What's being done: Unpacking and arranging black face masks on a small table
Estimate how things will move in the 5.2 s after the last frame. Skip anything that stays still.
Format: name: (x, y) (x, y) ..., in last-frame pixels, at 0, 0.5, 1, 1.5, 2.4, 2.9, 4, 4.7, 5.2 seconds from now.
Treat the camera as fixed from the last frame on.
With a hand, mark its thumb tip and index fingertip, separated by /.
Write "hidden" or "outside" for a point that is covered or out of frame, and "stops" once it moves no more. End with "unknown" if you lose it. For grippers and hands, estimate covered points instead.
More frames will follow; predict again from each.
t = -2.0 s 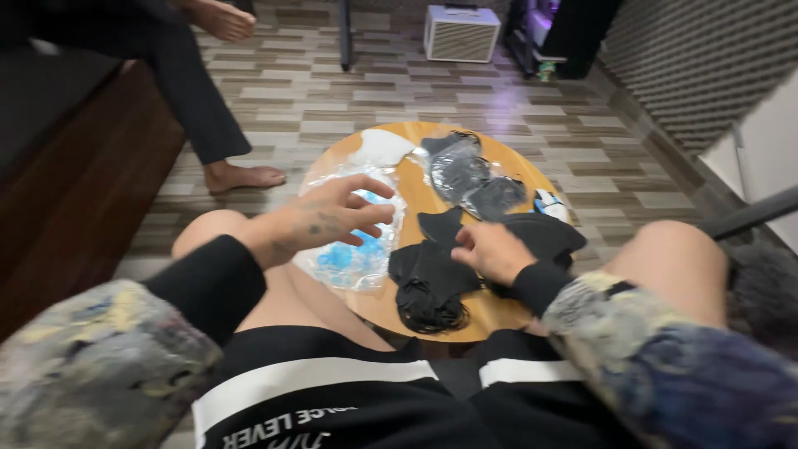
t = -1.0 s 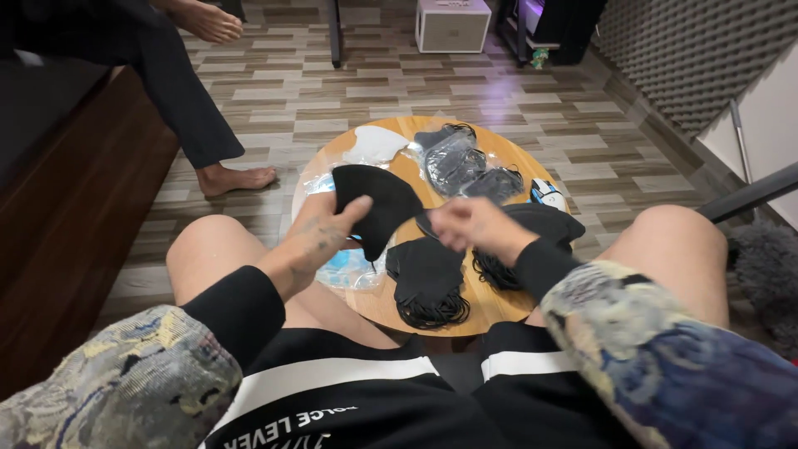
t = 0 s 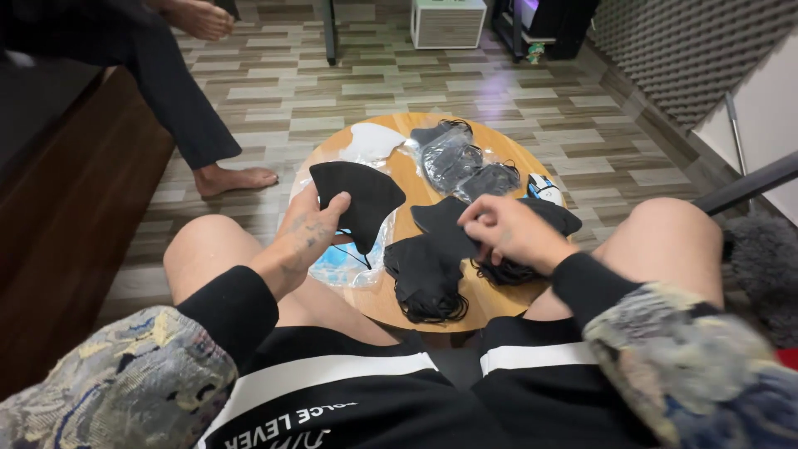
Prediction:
stack of black face masks: (359, 200) (388, 186) (421, 200) (420, 201) (356, 179) (361, 178) (410, 176) (415, 184) (356, 152)
black face mask: (446, 239) (418, 198) hidden hidden hidden hidden hidden hidden hidden
black face mask: hidden (428, 263) (428, 263) (428, 263) (430, 256) (435, 217) hidden hidden hidden
left hand: (351, 186)/(350, 185) (377, 155)/(396, 180) (396, 161)/(402, 162) (389, 139)/(405, 148) (343, 165)/(354, 174) (344, 158)/(353, 166) (399, 150)/(415, 165) (408, 161)/(413, 171) (347, 153)/(352, 155)
right hand: (465, 226)/(463, 214) (411, 169)/(412, 170) (431, 162)/(428, 166) (427, 157)/(422, 170) (453, 268)/(466, 259) (458, 204)/(438, 205) (414, 129)/(415, 129) (430, 142)/(422, 151) (440, 268)/(448, 240)

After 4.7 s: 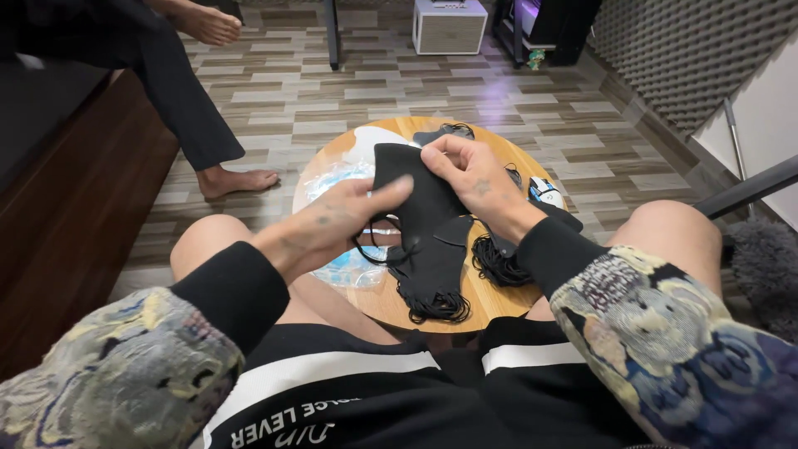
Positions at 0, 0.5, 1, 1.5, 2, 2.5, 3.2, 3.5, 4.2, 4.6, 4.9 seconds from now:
stack of black face masks: (416, 190) (361, 159) (360, 176) (387, 181) (412, 180) (411, 172) (411, 184) (373, 172) (362, 170) (360, 170) (379, 176)
black face mask: (430, 267) (430, 267) (448, 252) (419, 193) hidden hidden hidden hidden hidden hidden hidden
black face mask: hidden hidden hidden (430, 267) (430, 267) (430, 267) (430, 267) (430, 267) (434, 255) (434, 217) (413, 192)
left hand: (409, 167)/(414, 177) (349, 159)/(354, 162) (349, 176)/(353, 177) (391, 197)/(400, 196) (411, 178)/(416, 193) (388, 150)/(401, 157) (379, 133)/(396, 142) (379, 165)/(376, 172) (356, 157)/(356, 159) (356, 155)/(356, 162) (397, 170)/(396, 185)
right hand: (430, 149)/(422, 159) (440, 274)/(448, 246) (475, 232)/(472, 217) (422, 165)/(427, 173) (413, 148)/(408, 129) (415, 136)/(412, 120) (420, 143)/(413, 159) (432, 184)/(429, 193) (459, 251)/(462, 236) (467, 196)/(455, 218) (413, 158)/(424, 167)

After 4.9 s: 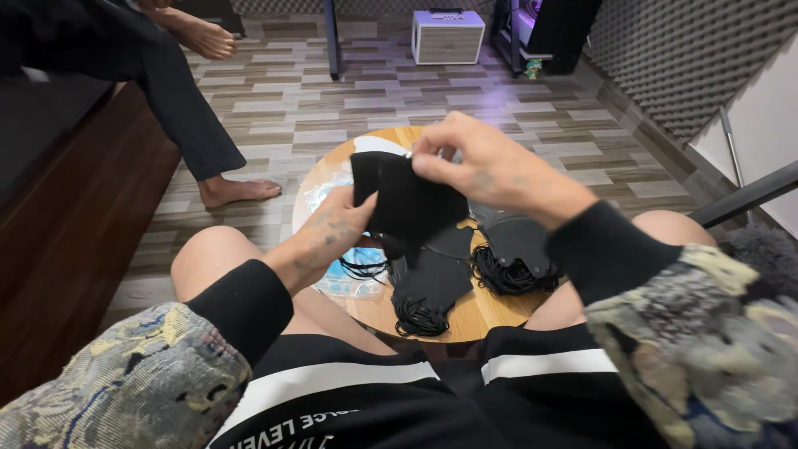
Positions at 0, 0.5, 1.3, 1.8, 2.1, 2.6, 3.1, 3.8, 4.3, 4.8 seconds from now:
stack of black face masks: (384, 187) (418, 198) (417, 189) (421, 192) (366, 165) (370, 171) (367, 179) (393, 199) (420, 214) (421, 212)
black face mask: (433, 278) (433, 278) (433, 278) (433, 278) (433, 278) (433, 278) (440, 255) (463, 238) hidden hidden
left hand: (402, 181)/(400, 196) (421, 174)/(434, 203) (373, 124)/(384, 121) (406, 141)/(414, 166) (368, 147)/(369, 166) (363, 150)/(367, 165) (359, 158)/(363, 169) (394, 176)/(395, 194) (417, 192)/(423, 218) (416, 157)/(441, 197)
right hand: (418, 170)/(428, 178) (415, 161)/(421, 152) (434, 147)/(426, 154) (432, 146)/(427, 155) (444, 213)/(445, 226) (453, 286)/(464, 266) (464, 258)/(466, 252) (450, 205)/(456, 214) (414, 173)/(420, 162) (418, 163)/(425, 153)

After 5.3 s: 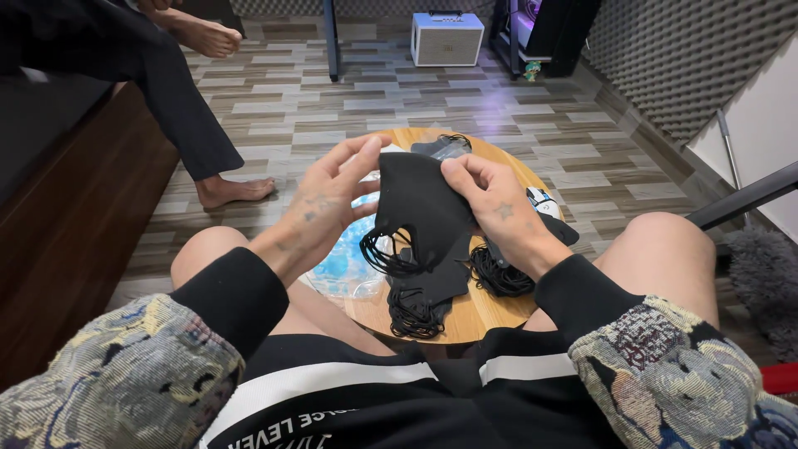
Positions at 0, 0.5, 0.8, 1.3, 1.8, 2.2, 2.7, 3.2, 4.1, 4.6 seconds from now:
stack of black face masks: (420, 205) (420, 210) (384, 196) (373, 191) (380, 203) (382, 201) (399, 199) (422, 212) (422, 202) (383, 185)
black face mask: hidden (429, 274) (429, 274) (429, 274) (438, 264) (443, 267) (425, 226) hidden hidden hidden
left hand: (386, 144)/(397, 152) (409, 167)/(420, 192) (384, 178)/(385, 198) (362, 176)/(367, 189) (375, 186)/(380, 204) (376, 184)/(383, 205) (406, 198)/(409, 217) (412, 164)/(432, 199) (384, 144)/(393, 142) (387, 176)/(385, 188)
right hand: (441, 163)/(436, 187) (439, 169)/(430, 186) (439, 224)/(437, 234) (441, 292)/(457, 267) (458, 269)/(463, 254) (465, 240)/(458, 241) (425, 184)/(423, 184) (427, 169)/(431, 165) (443, 170)/(436, 191) (445, 209)/(439, 229)

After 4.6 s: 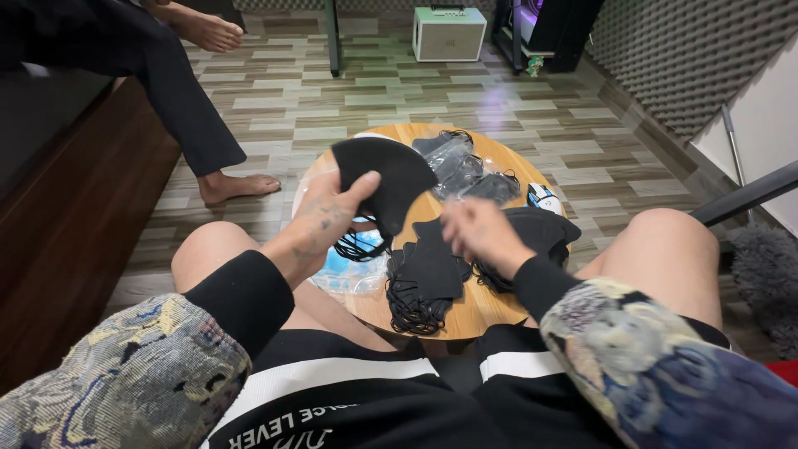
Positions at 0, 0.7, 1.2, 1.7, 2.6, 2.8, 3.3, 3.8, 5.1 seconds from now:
stack of black face masks: (384, 180) (373, 188) (372, 189) (391, 184) (420, 196) (423, 202) (435, 199) (411, 122) (391, 115)
black face mask: (430, 271) (433, 263) (439, 257) (438, 227) hidden hidden hidden hidden hidden
left hand: (388, 170)/(386, 182) (370, 177)/(373, 183) (370, 179)/(374, 186) (400, 181)/(399, 195) (406, 166)/(424, 173) (406, 160)/(416, 165) (438, 180)/(434, 188) (408, 121)/(416, 132) (391, 117)/(395, 128)
right hand: (446, 204)/(440, 224) (457, 277)/(466, 253) (463, 260)/(458, 240) (428, 187)/(432, 195) (421, 151)/(429, 144) (438, 161)/(438, 175) (452, 154)/(448, 171) (535, 195)/(548, 187) (470, 214)/(472, 198)

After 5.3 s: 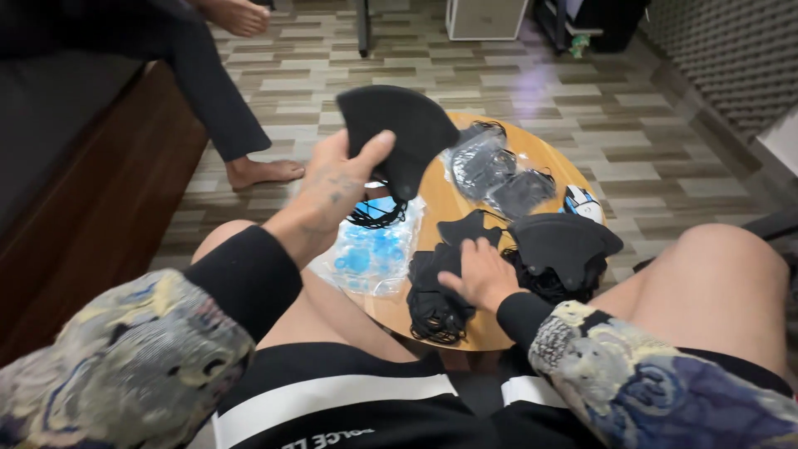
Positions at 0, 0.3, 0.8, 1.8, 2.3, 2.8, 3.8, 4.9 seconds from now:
stack of black face masks: (399, 132) (381, 167) (374, 188) (421, 185) (428, 186) (442, 176) (364, 151) (405, 190)
black face mask: (439, 269) (439, 269) (454, 264) (437, 197) hidden hidden hidden hidden
black face mask: hidden hidden hidden (422, 293) (422, 293) (422, 293) (422, 293) (423, 204)
left hand: (393, 131)/(395, 140) (378, 163)/(381, 165) (368, 177)/(374, 192) (428, 191)/(428, 201) (408, 137)/(442, 185) (377, 105)/(401, 99) (356, 142)/(360, 145) (411, 180)/(414, 184)
right hand: (444, 273)/(464, 251) (456, 284)/(482, 256) (465, 260)/(478, 238) (437, 178)/(445, 166) (442, 166)/(466, 137) (473, 139)/(456, 129) (449, 282)/(468, 263) (417, 159)/(414, 154)

